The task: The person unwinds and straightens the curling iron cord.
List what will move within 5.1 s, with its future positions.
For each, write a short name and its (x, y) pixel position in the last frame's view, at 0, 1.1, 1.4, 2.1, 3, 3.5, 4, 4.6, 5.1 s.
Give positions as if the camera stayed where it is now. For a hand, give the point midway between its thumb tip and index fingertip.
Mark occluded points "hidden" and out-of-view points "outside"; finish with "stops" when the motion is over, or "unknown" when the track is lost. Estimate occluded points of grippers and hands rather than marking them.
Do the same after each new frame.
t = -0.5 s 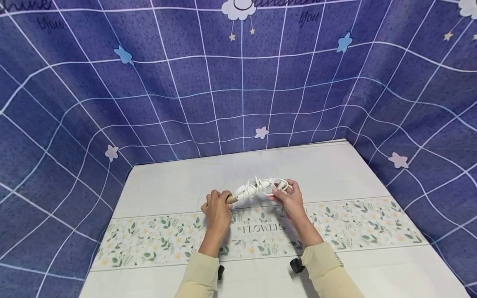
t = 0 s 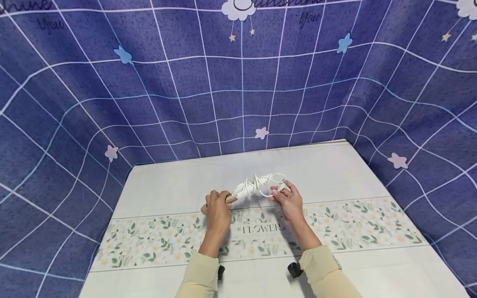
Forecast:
white and gold curling iron with cord: (240, 192) (240, 201) (239, 202) (233, 202) (227, 204) (220, 202) stops
left hand: (226, 199) (226, 205) (223, 206) (218, 206) (212, 208) (205, 207) stops
right hand: (273, 186) (294, 178) (301, 176) (310, 180) (324, 180) (322, 186) stops

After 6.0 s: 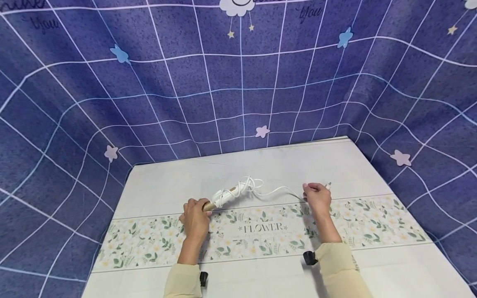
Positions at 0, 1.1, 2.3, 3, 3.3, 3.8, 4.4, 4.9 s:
white and gold curling iron with cord: (220, 199) (222, 200) (217, 202) (212, 203) (207, 204) (199, 202) (196, 200) (195, 200)
left hand: (205, 206) (208, 206) (202, 208) (198, 209) (192, 210) (184, 211) stops
right hand: (301, 184) (267, 195) (295, 178) (308, 172) (316, 171) (317, 174) (307, 178) (304, 180)

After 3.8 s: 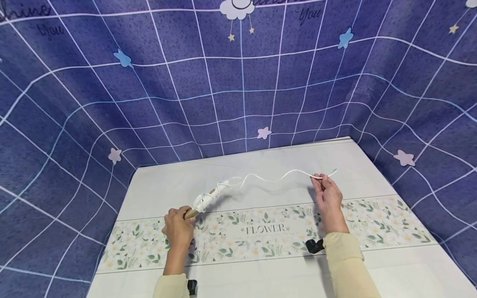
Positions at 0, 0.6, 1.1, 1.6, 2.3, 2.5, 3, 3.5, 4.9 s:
right hand: (319, 175) (309, 179) (306, 181) (315, 180) (301, 170) (289, 172) (270, 177) (256, 182) (236, 176)

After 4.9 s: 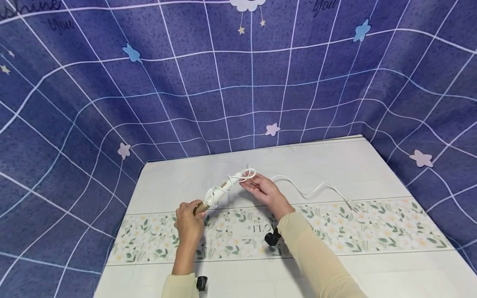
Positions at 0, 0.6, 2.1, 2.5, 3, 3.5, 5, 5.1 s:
white and gold curling iron with cord: (211, 198) (209, 203) (193, 206) (188, 205) (185, 205) (185, 202) (189, 200) (188, 200)
left hand: (198, 206) (195, 211) (179, 215) (173, 217) (170, 218) (170, 216) (174, 212) (174, 212)
right hand: (243, 174) (260, 161) (291, 155) (292, 159) (279, 167) (273, 171) (234, 182) (231, 184)

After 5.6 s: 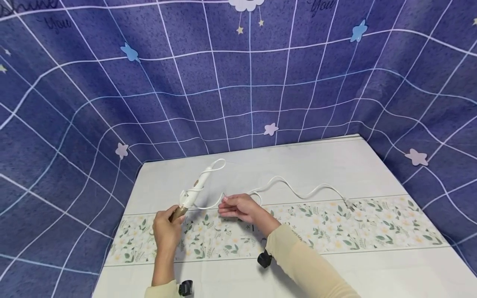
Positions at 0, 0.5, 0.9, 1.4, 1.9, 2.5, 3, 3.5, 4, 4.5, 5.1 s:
white and gold curling iron with cord: (190, 198) (197, 201) (199, 208) (192, 212) (187, 209) (186, 221) (173, 219) (155, 221) (144, 223) (137, 227) (131, 228)
left hand: (175, 210) (182, 212) (181, 219) (174, 223) (170, 222) (166, 230) (152, 233) (138, 235) (130, 241) (121, 246) (116, 248)
right hand: (218, 200) (217, 195) (234, 172) (253, 161) (261, 161) (271, 153) (270, 156) (265, 162) (260, 169) (251, 178) (244, 188)

